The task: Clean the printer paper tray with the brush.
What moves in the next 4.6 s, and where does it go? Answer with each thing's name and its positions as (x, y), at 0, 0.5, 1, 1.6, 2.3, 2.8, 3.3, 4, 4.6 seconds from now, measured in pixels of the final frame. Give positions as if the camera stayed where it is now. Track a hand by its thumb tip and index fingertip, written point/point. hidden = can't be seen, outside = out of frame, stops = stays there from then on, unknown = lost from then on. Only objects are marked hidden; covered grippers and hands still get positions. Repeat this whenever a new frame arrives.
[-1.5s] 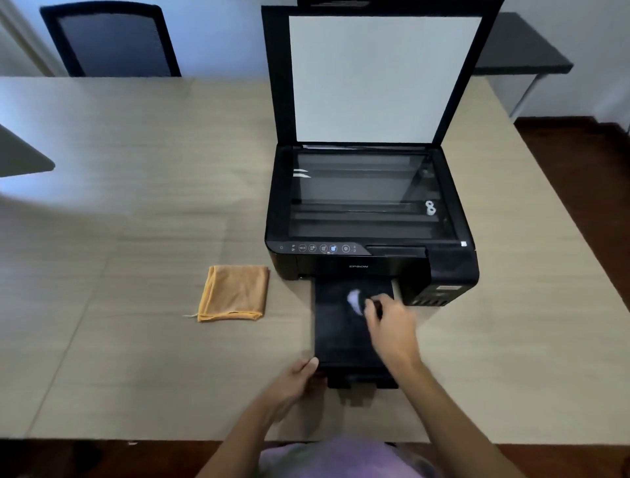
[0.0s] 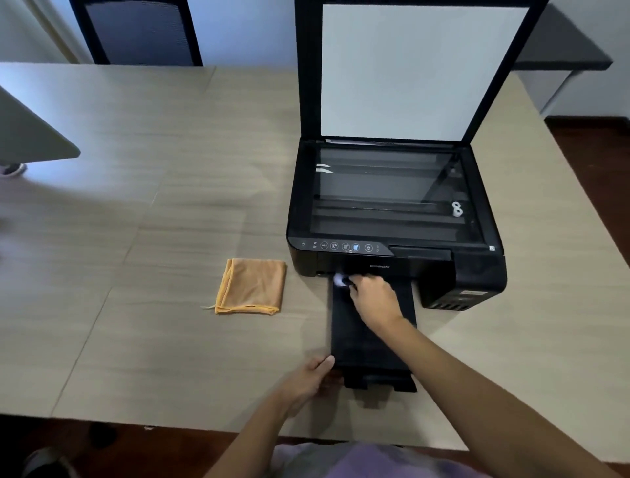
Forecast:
small black brush with white bristles: (346, 283) (353, 342) (381, 340) (345, 352) (407, 292) (360, 326) (365, 369) (357, 380) (403, 335)
left hand: (334, 360)/(344, 369) (333, 360)/(344, 368) (334, 357)/(347, 364) (332, 357)/(345, 365) (333, 357)/(344, 366) (334, 357)/(346, 364) (332, 358)/(344, 365) (335, 358)/(341, 368) (332, 357)/(340, 354)
right hand: (355, 287)/(355, 284) (360, 345)/(358, 346) (383, 342)/(395, 347) (350, 352)/(349, 356) (404, 298)/(408, 297) (365, 328)/(365, 327) (371, 371)/(369, 368) (365, 376)/(365, 383) (406, 337)/(406, 340)

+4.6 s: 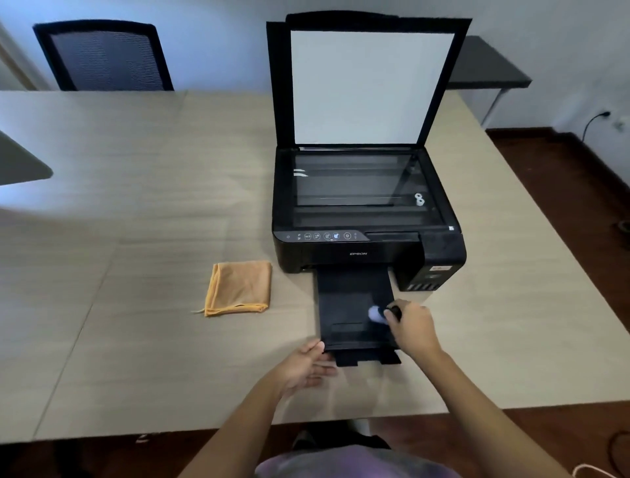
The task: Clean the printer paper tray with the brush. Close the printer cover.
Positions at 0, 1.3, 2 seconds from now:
small black brush with white bristles: (385, 313) (241, 346) (241, 346)
left hand: (323, 343)/(329, 342) (211, 281)/(209, 278) (282, 16)/(269, 30)
right hand: (388, 313)/(388, 318) (312, 298)/(307, 305) (483, 20)/(480, 13)

